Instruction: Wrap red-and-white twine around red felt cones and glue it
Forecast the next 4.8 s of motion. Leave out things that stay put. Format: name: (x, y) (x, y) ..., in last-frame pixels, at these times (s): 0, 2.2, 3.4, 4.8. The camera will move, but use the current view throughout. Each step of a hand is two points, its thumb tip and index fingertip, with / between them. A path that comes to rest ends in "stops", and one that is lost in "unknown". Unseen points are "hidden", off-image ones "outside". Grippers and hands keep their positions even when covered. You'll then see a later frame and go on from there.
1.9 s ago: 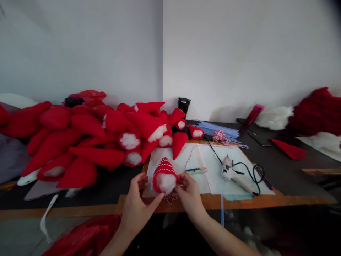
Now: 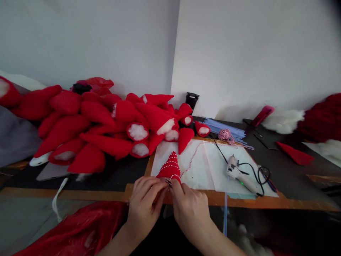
red felt cone wrapped in striped twine: (170, 171) (178, 170) (178, 171) (178, 165)
small thread snips: (169, 183) (211, 184) stops
white hot glue gun: (238, 174) hidden (218, 203) (246, 181)
left hand: (163, 188)/(168, 187) (180, 174)/(184, 175) (181, 173)/(185, 175) (184, 173)/(185, 172)

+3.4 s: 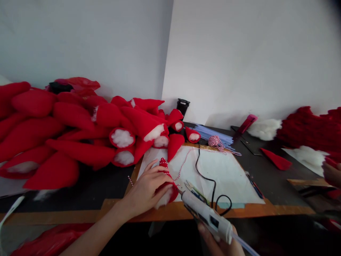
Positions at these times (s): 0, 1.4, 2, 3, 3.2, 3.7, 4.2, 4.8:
white hot glue gun: (208, 217) (235, 190) stops
left hand: (168, 184)/(173, 186) (171, 185)/(172, 183) (164, 194)/(170, 191) (160, 197)/(169, 189) (159, 204)/(168, 197) (163, 191)/(166, 186) (163, 192)/(164, 189) (159, 193)/(164, 192)
right hand: (202, 224)/(199, 213) (177, 192)/(171, 191) (175, 189)/(169, 185) (173, 189)/(171, 186) (173, 189)/(170, 187) (173, 192)/(169, 188) (174, 192)/(169, 188) (171, 194)/(167, 187)

